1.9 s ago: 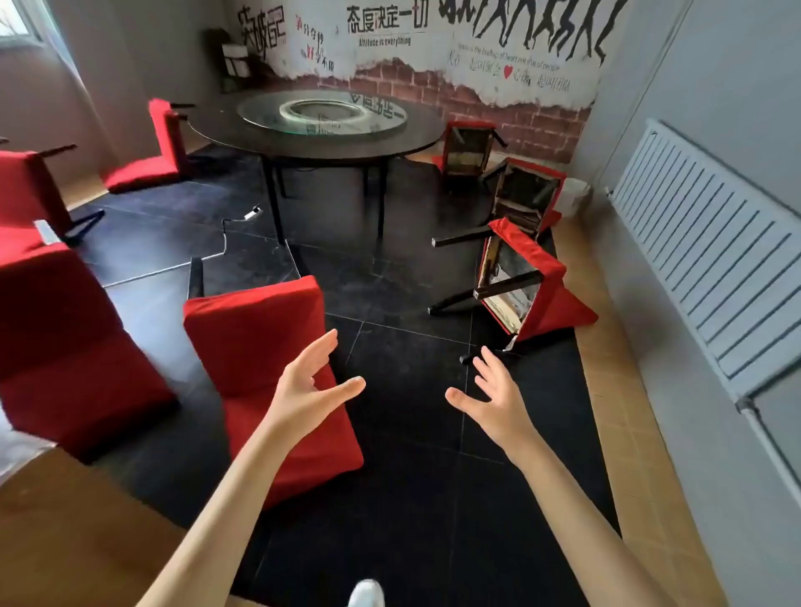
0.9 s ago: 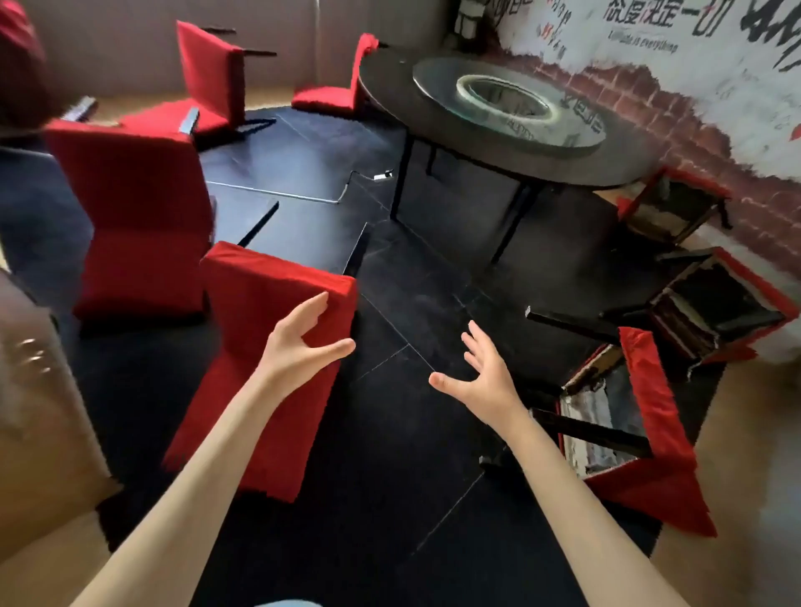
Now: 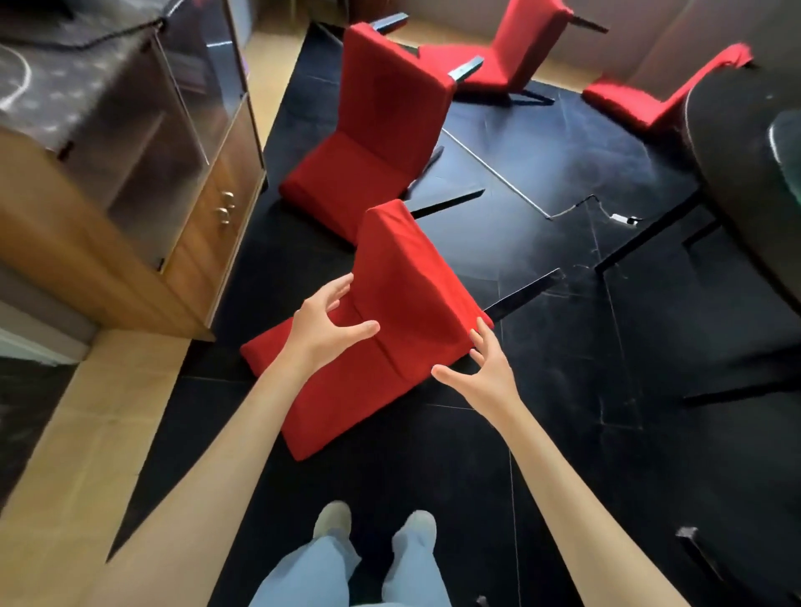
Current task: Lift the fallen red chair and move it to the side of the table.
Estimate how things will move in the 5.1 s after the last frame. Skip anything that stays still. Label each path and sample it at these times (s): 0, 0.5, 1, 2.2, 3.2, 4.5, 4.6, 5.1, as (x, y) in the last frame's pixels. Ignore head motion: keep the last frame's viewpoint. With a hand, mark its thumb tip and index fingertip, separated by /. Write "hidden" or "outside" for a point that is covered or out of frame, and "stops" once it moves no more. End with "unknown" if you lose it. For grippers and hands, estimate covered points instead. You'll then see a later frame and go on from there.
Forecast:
left hand: (377, 324)/(350, 272) (375, 357)/(340, 324) (357, 389)/(329, 373) (345, 413)/(314, 446) (339, 407)/(315, 448) (337, 407)/(312, 445) (337, 406)/(311, 444) (335, 415)/(310, 460)
right hand: (431, 368)/(475, 315) (407, 374)/(430, 327) (379, 392)/(398, 360) (368, 395)/(404, 383) stops

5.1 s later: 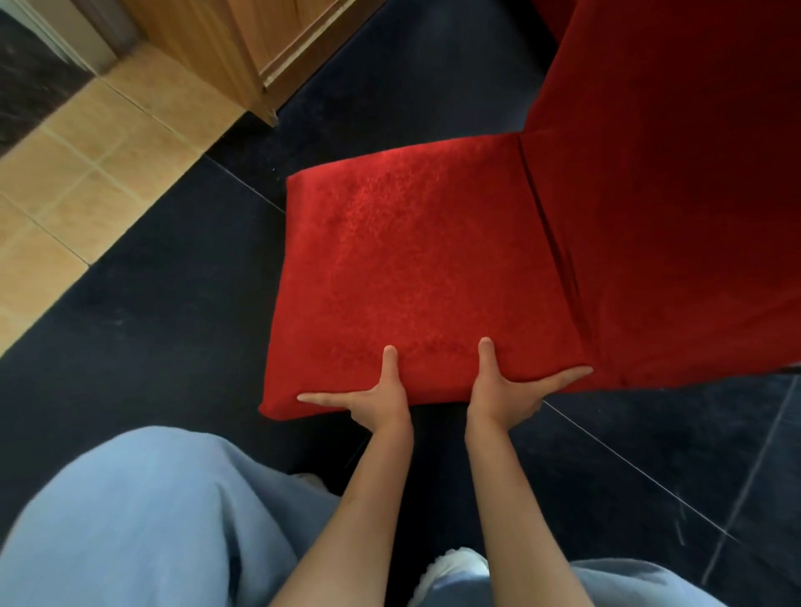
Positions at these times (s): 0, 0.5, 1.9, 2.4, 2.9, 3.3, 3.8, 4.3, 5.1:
red fabric-covered chair with black legs: (563, 244) (547, 256) (479, 333) (424, 340) (416, 227) (411, 123) (407, 63) (402, 36) outside
left hand: (390, 343)/(303, 399) (342, 374)/(218, 447) (223, 469)/(55, 552) (88, 491)/outside (62, 374)/outside (83, 262)/outside (89, 214)/outside (82, 172)/outside outside
right hand: (483, 334)/(590, 369) (452, 352)/(599, 404) (375, 451)/(546, 511) (286, 471)/(482, 534) (279, 335)/(480, 361) (284, 233)/(467, 234) (288, 190)/(466, 186) (283, 165)/(458, 157) (21, 248)/(107, 163)

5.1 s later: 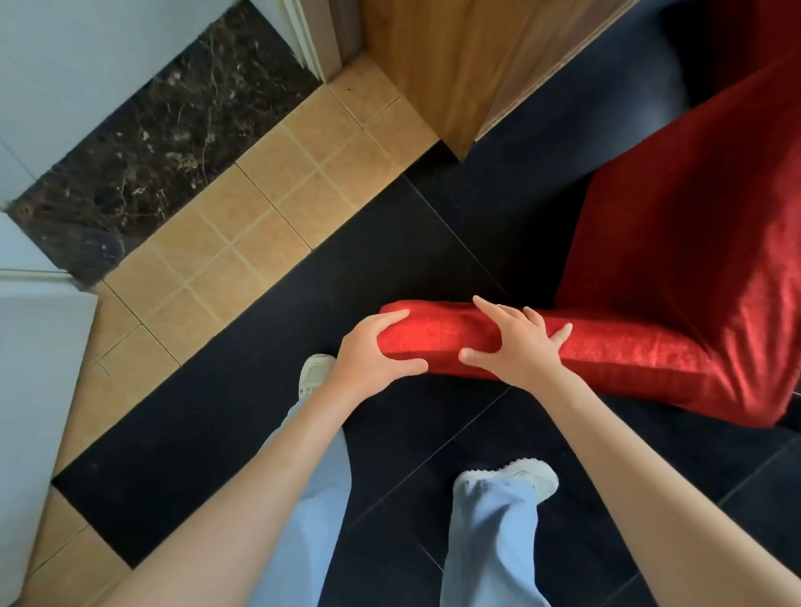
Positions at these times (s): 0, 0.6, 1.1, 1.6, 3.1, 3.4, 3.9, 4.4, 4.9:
red fabric-covered chair with black legs: (645, 300) (628, 318) (629, 319) (626, 323) (654, 319) (710, 311) outside outside outside
left hand: (426, 360)/(407, 305) (429, 371)/(408, 312) (421, 378)/(411, 307) (422, 382)/(413, 308) (443, 350)/(425, 291) (463, 337)/(448, 275) (598, 323)/(584, 228) outside unknown
right hand: (456, 346)/(476, 291) (470, 386)/(468, 298) (471, 385)/(470, 299) (470, 384)/(476, 298) (484, 357)/(506, 295) (506, 346)/(530, 282) (638, 335)/(665, 249) outside outside

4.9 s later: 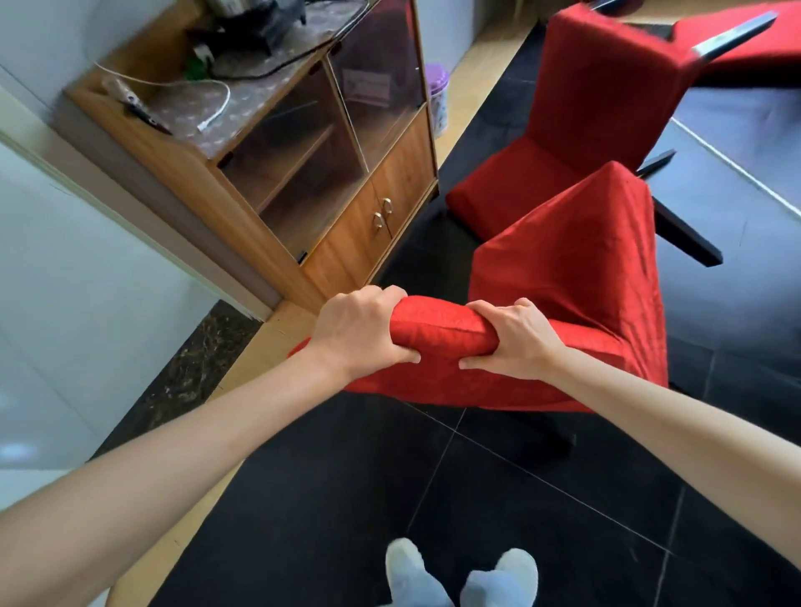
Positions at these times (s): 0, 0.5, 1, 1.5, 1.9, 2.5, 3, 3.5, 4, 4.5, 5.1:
red fabric-covered chair with black legs: (551, 307) (600, 321) (651, 313) (697, 303) (727, 309) (797, 312) outside outside outside outside outside
left hand: (427, 349)/(406, 291) (486, 362)/(461, 297) (552, 360)/(528, 284) (637, 369)/(616, 264) (700, 414)/(660, 268) outside (679, 455)/(679, 311) (731, 471)/(723, 310) outside/(789, 342) outside outside
right hand: (457, 362)/(464, 307) (509, 372)/(511, 309) (558, 372)/(562, 307) (616, 379)/(619, 305) (672, 394)/(673, 316) outside/(781, 299) outside outside outside outside outside

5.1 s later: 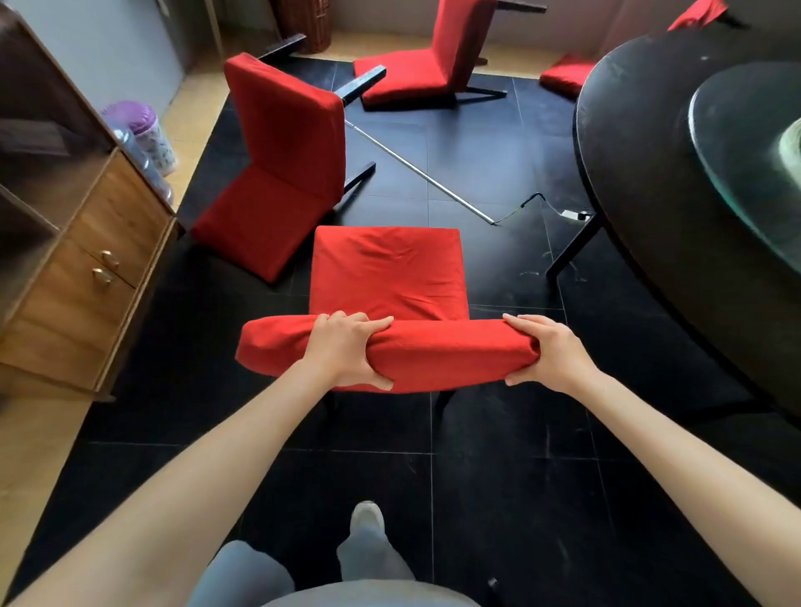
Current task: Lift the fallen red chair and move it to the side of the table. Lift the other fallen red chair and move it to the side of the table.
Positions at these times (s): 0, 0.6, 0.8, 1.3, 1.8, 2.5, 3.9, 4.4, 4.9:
red fabric-covered chair with black legs: (388, 319) (386, 316) (385, 312) (420, 352) (420, 352) (420, 352) (420, 352) (420, 352) hidden
left hand: (396, 386)/(390, 314) (386, 381)/(380, 312) (363, 354)/(349, 291) (212, 272)/(188, 224) (106, 203)/(99, 164) (158, 108)/(145, 80) (210, 123)/(181, 127) (258, 180)/(234, 188) (283, 222)/(262, 236)
right hand: (505, 387)/(503, 315) (497, 384)/(491, 310) (463, 364)/(455, 293) (302, 287)/(300, 231) (189, 219)/(212, 173) (214, 122)/(231, 89) (244, 121)/(238, 105) (275, 182)/(276, 169) (293, 218)/(298, 200)

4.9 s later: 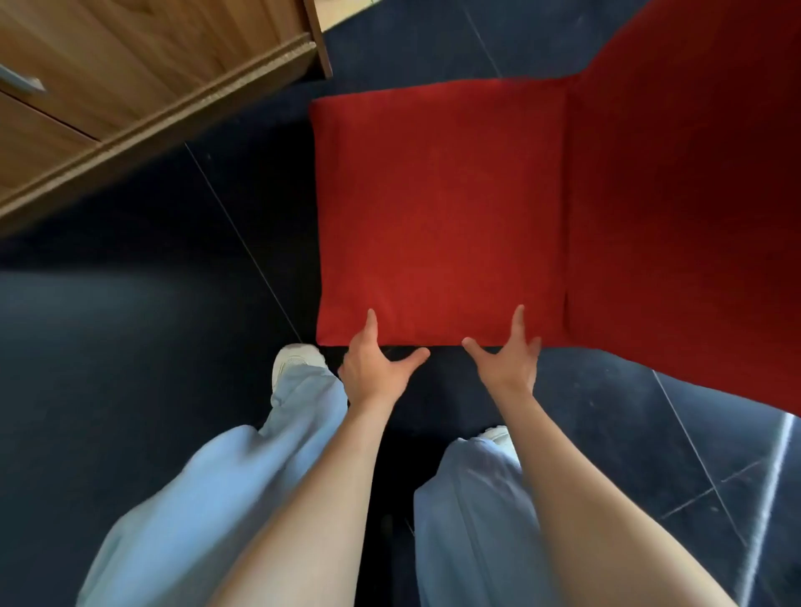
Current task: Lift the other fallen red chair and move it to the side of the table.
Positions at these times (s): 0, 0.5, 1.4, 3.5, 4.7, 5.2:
red fabric-covered chair with black legs: (569, 213) (569, 213) (559, 224) (587, 226) (619, 200) (604, 180)
left hand: (426, 345)/(368, 306) (422, 321)/(357, 318) (416, 298)/(347, 341) (428, 310)/(390, 354) (412, 321)/(310, 407) (370, 316)/(265, 423)
right hand: (463, 337)/(523, 302) (468, 310)/(533, 311) (472, 296)/(554, 337) (501, 294)/(591, 345) (513, 299)/(667, 323) (491, 290)/(649, 300)

